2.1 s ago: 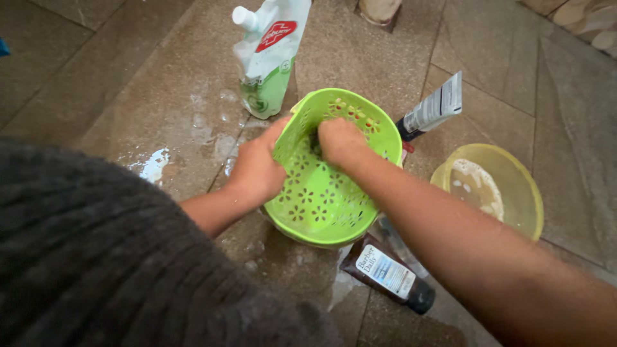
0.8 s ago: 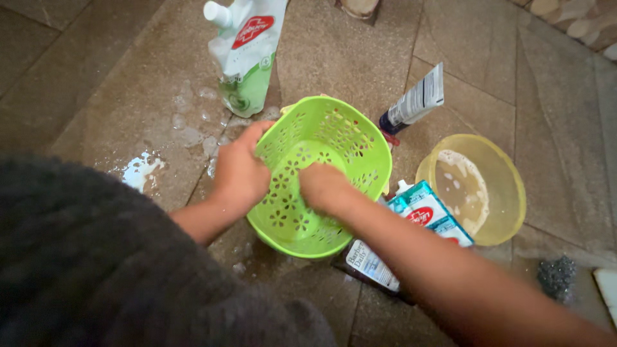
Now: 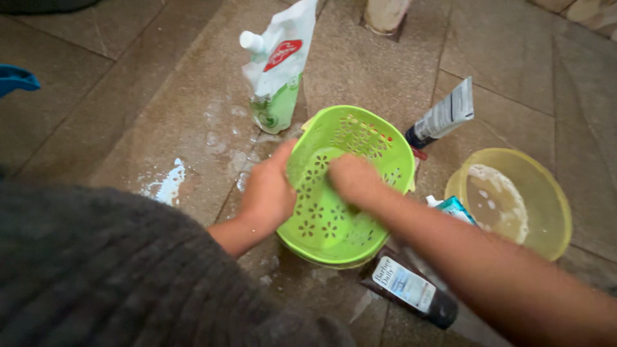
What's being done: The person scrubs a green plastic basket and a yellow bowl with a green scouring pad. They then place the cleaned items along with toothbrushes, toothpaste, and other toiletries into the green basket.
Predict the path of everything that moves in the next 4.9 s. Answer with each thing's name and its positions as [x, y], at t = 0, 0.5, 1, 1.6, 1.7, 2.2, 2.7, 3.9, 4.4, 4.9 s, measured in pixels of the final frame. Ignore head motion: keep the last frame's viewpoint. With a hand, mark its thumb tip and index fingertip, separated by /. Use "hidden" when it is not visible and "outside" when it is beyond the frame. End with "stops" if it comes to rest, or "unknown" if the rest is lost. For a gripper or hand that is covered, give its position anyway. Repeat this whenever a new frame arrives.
dark green scouring pad: hidden [317, 221] [307, 232] [321, 223] [339, 180] [299, 231] hidden [360, 111] [325, 111] [402, 161]
left hand: [289, 184]/[298, 142] [286, 181]/[299, 141] [291, 181]/[299, 143] [291, 180]/[302, 144] [290, 184]/[305, 147] [291, 180]/[301, 144] [291, 180]/[302, 144] [293, 180]/[292, 160] [288, 185]/[288, 164] [291, 174]/[298, 154]
right hand: [337, 183]/[340, 184] [321, 205]/[323, 204] [310, 214]/[312, 213] [324, 216]/[319, 211] [339, 173]/[344, 169] [298, 213]/[301, 217] [336, 201]/[337, 199] [362, 93]/[371, 103] [322, 102]/[339, 98] [405, 139]/[427, 145]

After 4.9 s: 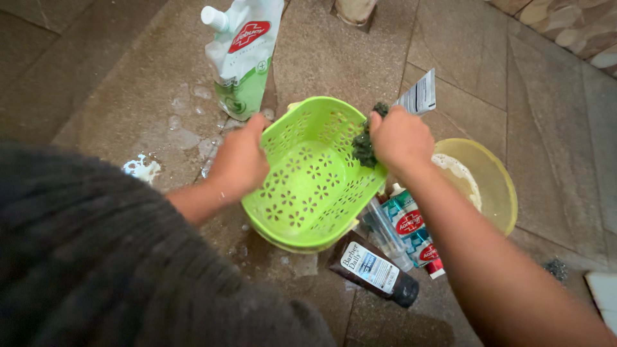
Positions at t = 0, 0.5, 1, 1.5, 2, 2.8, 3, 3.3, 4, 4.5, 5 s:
green plastic basket: [314, 173] [321, 165] [330, 161] [323, 157] [316, 154] [308, 162] [299, 175] [299, 167] [307, 185] [319, 187] [311, 198]
dark green scouring pad: [369, 140] [370, 107] [268, 136] [320, 171] [300, 168] [307, 114] [328, 96] [304, 129] [362, 144] [406, 126] [362, 114]
left hand: [258, 153]/[265, 133] [269, 153]/[246, 111] [262, 163]/[265, 128] [259, 185]/[252, 133] [254, 142]/[227, 100] [296, 125]/[306, 110] [292, 144]/[301, 125] [285, 141]/[292, 125] [295, 164]/[307, 149] [295, 183]/[307, 159] [335, 142]/[320, 143]
right hand: [372, 118]/[392, 123] [367, 99]/[390, 96] [260, 125]/[271, 106] [309, 162]/[325, 156] [295, 141]/[284, 152] [290, 90]/[304, 79] [307, 85]/[326, 82] [300, 118]/[312, 122] [365, 108]/[362, 125] [406, 74]/[399, 91] [358, 55]/[354, 77]

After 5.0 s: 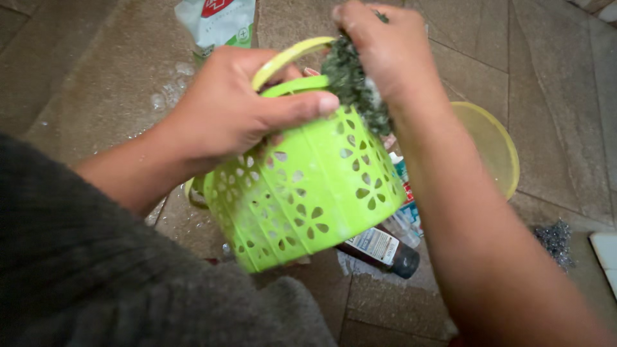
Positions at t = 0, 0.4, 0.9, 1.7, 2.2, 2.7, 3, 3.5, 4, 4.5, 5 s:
green plastic basket: [301, 173] [310, 165] [307, 170] [322, 154] [297, 138] [287, 145] [289, 145] [297, 129] [269, 153] [280, 147] [288, 146]
dark green scouring pad: [355, 82] [363, 66] [361, 61] [366, 74] [348, 45] [344, 86] [307, 88] [375, 69] [289, 75] [311, 69] [337, 64]
left hand: [323, 110]/[308, 113] [260, 62]/[267, 88] [283, 76]/[293, 92] [299, 152]/[315, 122] [231, 83]/[257, 96] [200, 107]/[224, 133] [197, 117]/[224, 140] [238, 109]/[246, 93] [253, 91]/[258, 96] [260, 83]/[270, 91] [265, 90]/[275, 90]
right hand: [347, 14]/[344, 41] [367, 24]/[367, 43] [335, 46]/[349, 59] [332, 30]/[352, 53] outside [321, 59]/[347, 67] [300, 70]/[322, 72] [385, 26]/[375, 46] [282, 67]/[303, 61] [298, 75]/[312, 69] [324, 57]/[336, 58]

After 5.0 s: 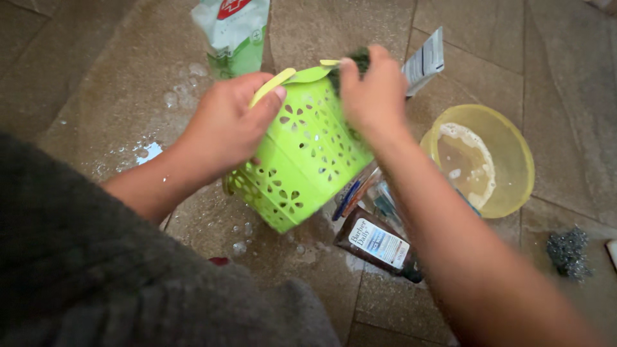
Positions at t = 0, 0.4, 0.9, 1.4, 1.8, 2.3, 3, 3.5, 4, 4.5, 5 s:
green plastic basket: [301, 151] [298, 154] [294, 149] [302, 155] [279, 152] [289, 157] [290, 133] [288, 133] [296, 129] [285, 127] [279, 125]
dark green scouring pad: [350, 69] [295, 59] [334, 59] [355, 89] [312, 73] [317, 79] [325, 41] [327, 39] [346, 43] [330, 33] [311, 40]
left hand: [279, 94]/[289, 95] [273, 93]/[279, 98] [272, 84]/[282, 100] [273, 68]/[287, 105] [250, 44]/[265, 114] [273, 47]/[306, 96] [278, 68]/[288, 79] [278, 70]/[287, 82] [288, 96]/[308, 62] [275, 74]/[293, 74] [275, 66]/[292, 65]
right hand: [337, 62]/[349, 64] [285, 44]/[307, 24] [315, 59]/[337, 45] [328, 71]/[339, 66] [297, 79]/[314, 75] [300, 83]/[294, 63] [310, 55]/[318, 41] [307, 53]/[318, 39] [323, 40]/[325, 37] [309, 45]/[325, 36] [303, 56]/[303, 40]

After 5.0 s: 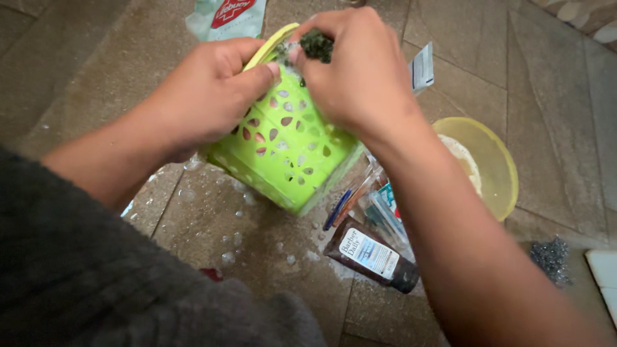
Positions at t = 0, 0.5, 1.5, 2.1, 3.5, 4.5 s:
green plastic basket: [282, 128] [294, 134] [300, 137] [304, 145] [561, 147] outside
dark green scouring pad: [315, 47] [331, 46] [355, 62] [393, 97] outside outside
left hand: [280, 71]/[296, 71] [284, 79]/[302, 74] [295, 82]/[304, 75] [356, 93]/[356, 101] [587, 79]/[577, 66] outside
right hand: [307, 63]/[308, 47] [311, 56]/[318, 44] [335, 61]/[339, 60] [374, 94]/[390, 74] [589, 46]/[576, 47] outside

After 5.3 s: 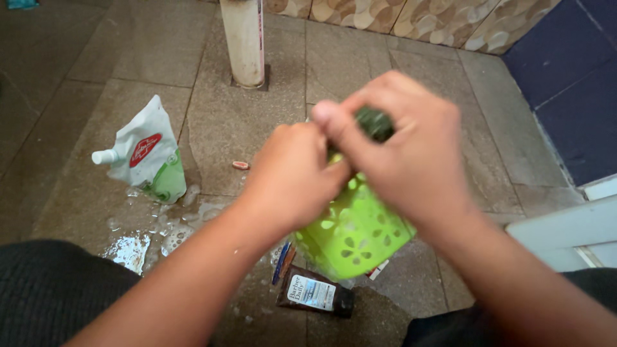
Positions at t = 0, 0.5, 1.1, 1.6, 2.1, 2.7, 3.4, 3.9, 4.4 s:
green plastic basket: [355, 207] [384, 221] [332, 180] [336, 185] [318, 184] [309, 176] [290, 179] [325, 204] [321, 191]
dark green scouring pad: [372, 125] [431, 117] [361, 110] [392, 133] [370, 122] [343, 129] [336, 139] [349, 127] [335, 112]
left hand: [360, 159]/[345, 161] [397, 208]/[400, 165] [350, 155]/[344, 136] [364, 170]/[358, 157] [350, 165]/[339, 161] [324, 139]/[315, 137] [321, 156]/[308, 149] [331, 160]/[321, 161] [332, 150]/[328, 148]
right hand: [331, 80]/[346, 101] [410, 72]/[405, 101] [350, 112]/[355, 101] [371, 99]/[376, 113] [357, 103]/[377, 111] [331, 109]/[354, 118] [326, 117]/[345, 130] [340, 120]/[354, 135] [321, 97]/[343, 112]

